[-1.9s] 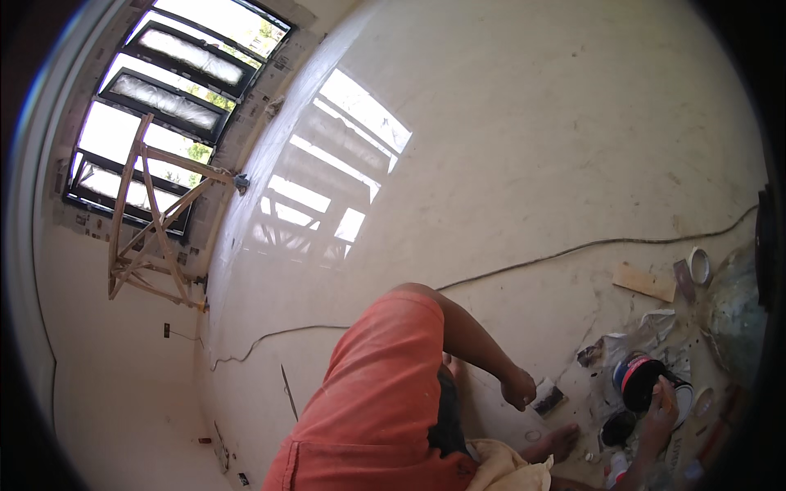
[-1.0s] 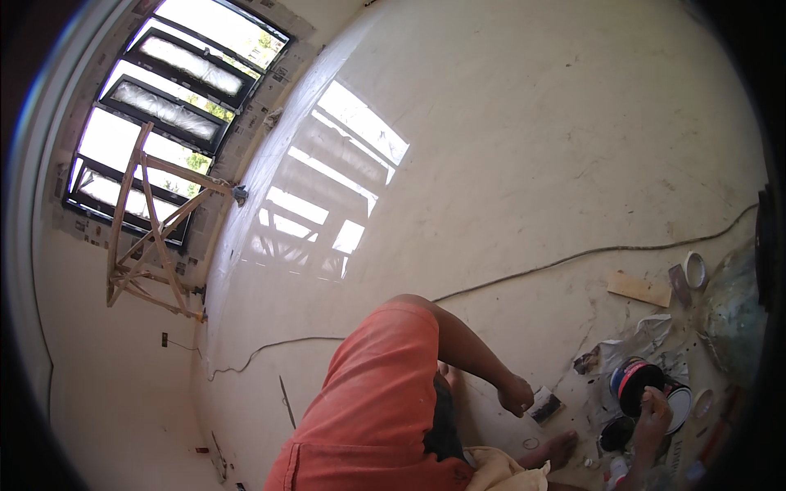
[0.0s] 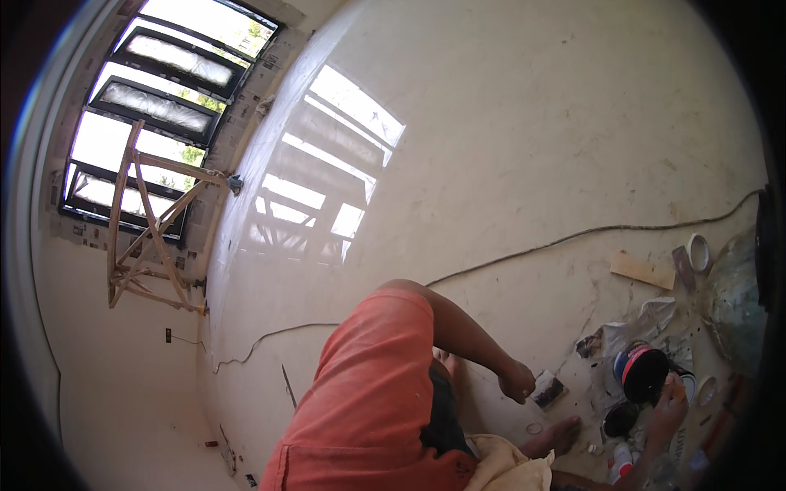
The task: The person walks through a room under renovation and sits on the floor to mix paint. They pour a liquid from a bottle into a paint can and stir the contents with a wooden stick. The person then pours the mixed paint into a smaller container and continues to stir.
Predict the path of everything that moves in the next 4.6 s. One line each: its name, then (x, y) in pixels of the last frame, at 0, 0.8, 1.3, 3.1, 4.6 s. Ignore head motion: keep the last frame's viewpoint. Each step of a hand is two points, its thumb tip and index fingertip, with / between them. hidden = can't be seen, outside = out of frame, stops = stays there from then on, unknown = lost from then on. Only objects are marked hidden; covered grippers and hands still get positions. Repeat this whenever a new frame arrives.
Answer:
wooden stirring stick: (672, 388) (675, 388) (657, 382) (674, 392) (669, 391)

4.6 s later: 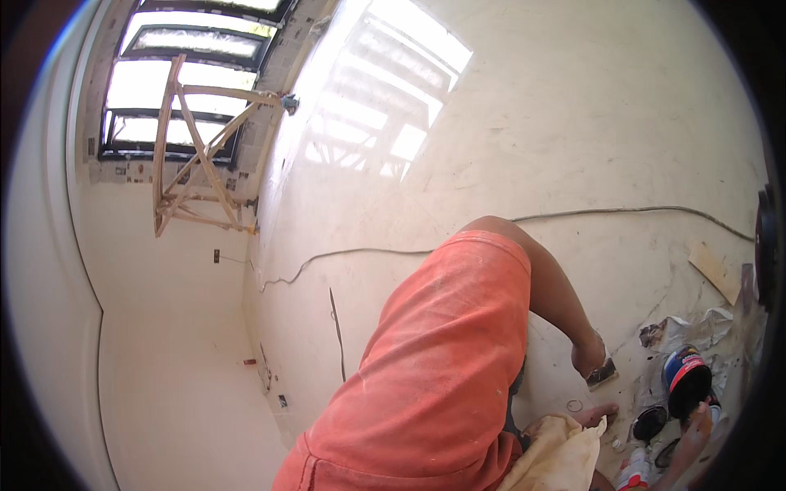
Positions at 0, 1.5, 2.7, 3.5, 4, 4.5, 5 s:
wooden stirring stick: (700, 415) (693, 407) (696, 417) (700, 419) (695, 412) (683, 371) (691, 355)
left hand: (580, 378)/(581, 366) (575, 379)/(575, 371) (572, 377)/(572, 367) (570, 369)/(571, 361) (567, 368)/(569, 360) (571, 358)/(573, 352) (571, 353)/(572, 347)
right hand: (702, 406)/(702, 399) (701, 403)/(699, 398) (699, 404)/(697, 400) (703, 403)/(702, 405) (707, 398)/(706, 393) (693, 387)/(690, 390) (693, 383)/(689, 390)

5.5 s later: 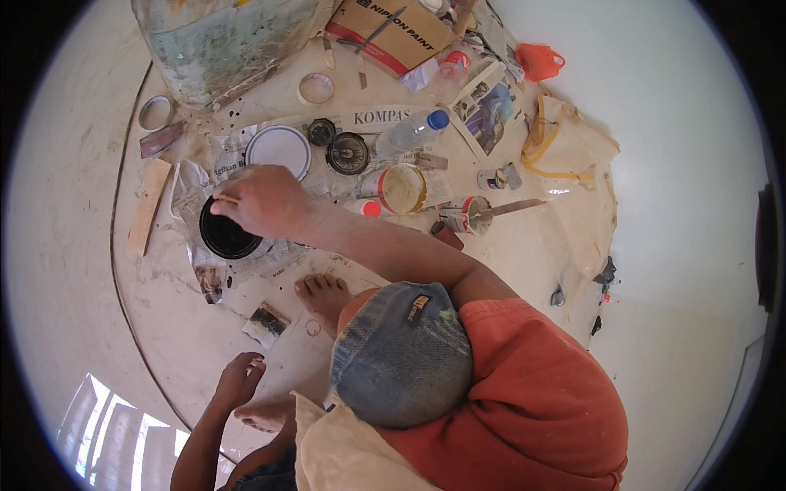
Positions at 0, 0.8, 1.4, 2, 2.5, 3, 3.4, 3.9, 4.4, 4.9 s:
wooden stirring stick: (227, 199) (229, 206) (241, 196) (261, 155) (232, 188) (232, 188) (232, 188) (232, 188) hidden hidden
worn sandpaper sheet: hidden hidden hidden hidden (502, 125) (451, 121) (534, 68) hidden hidden hidden
right hand: (214, 220)/(228, 208) (216, 223)/(231, 211) (225, 219)/(251, 209) (238, 158)/(250, 161) (500, 118)/(492, 118) (450, 129)/(448, 135) (464, 94)/(471, 80) unknown

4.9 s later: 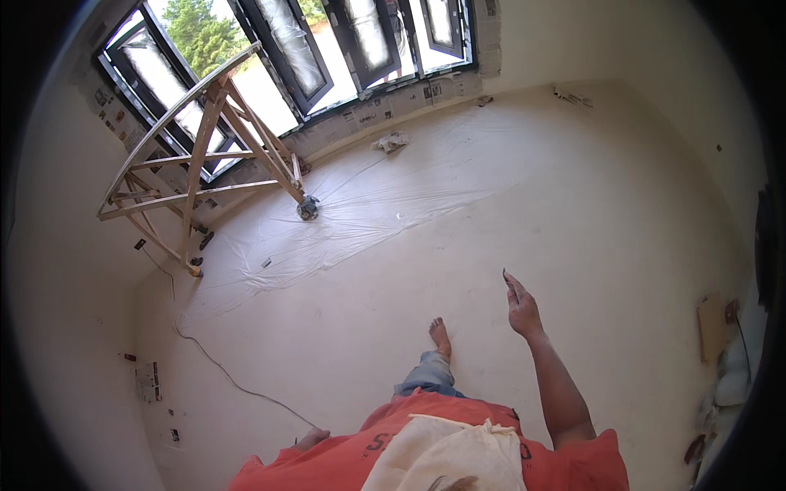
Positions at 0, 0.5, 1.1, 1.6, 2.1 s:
worn sandpaper sheet: (506, 279) (482, 154) (463, 94) (404, 67) (354, 42)
left hand: (334, 426)/(329, 432) (412, 181)/(410, 187) (381, 184)/(377, 194) (367, 75)/(367, 79) (359, 92)/(358, 98)
right hand: (512, 288)/(510, 273) (540, 323)/(543, 324) (463, 95)/(465, 97) (404, 65)/(401, 68) (354, 41)/(356, 43)

